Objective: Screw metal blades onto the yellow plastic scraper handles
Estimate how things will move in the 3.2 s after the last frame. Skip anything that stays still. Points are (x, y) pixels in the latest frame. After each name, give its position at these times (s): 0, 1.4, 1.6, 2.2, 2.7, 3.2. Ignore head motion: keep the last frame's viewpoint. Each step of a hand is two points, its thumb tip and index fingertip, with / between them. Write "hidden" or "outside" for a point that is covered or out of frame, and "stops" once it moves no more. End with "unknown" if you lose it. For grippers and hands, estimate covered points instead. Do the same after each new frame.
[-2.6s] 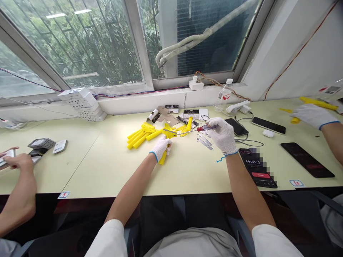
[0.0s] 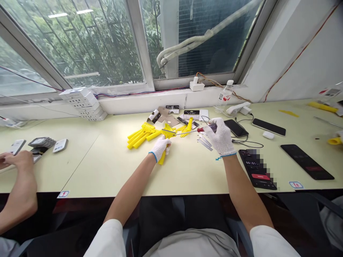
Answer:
right hand: (205, 127)/(209, 125) (205, 130)/(208, 126) (206, 131)/(208, 128) (205, 128)/(208, 125) (209, 133)/(211, 133) (208, 132)/(207, 126)

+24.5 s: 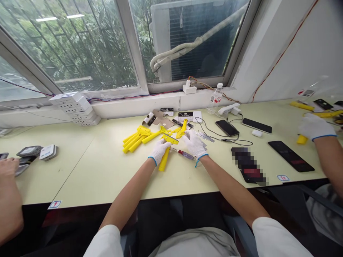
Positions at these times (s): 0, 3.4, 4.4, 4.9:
right hand: (184, 136)/(182, 135) outside (186, 221)/(186, 220) (187, 223)/(186, 221)

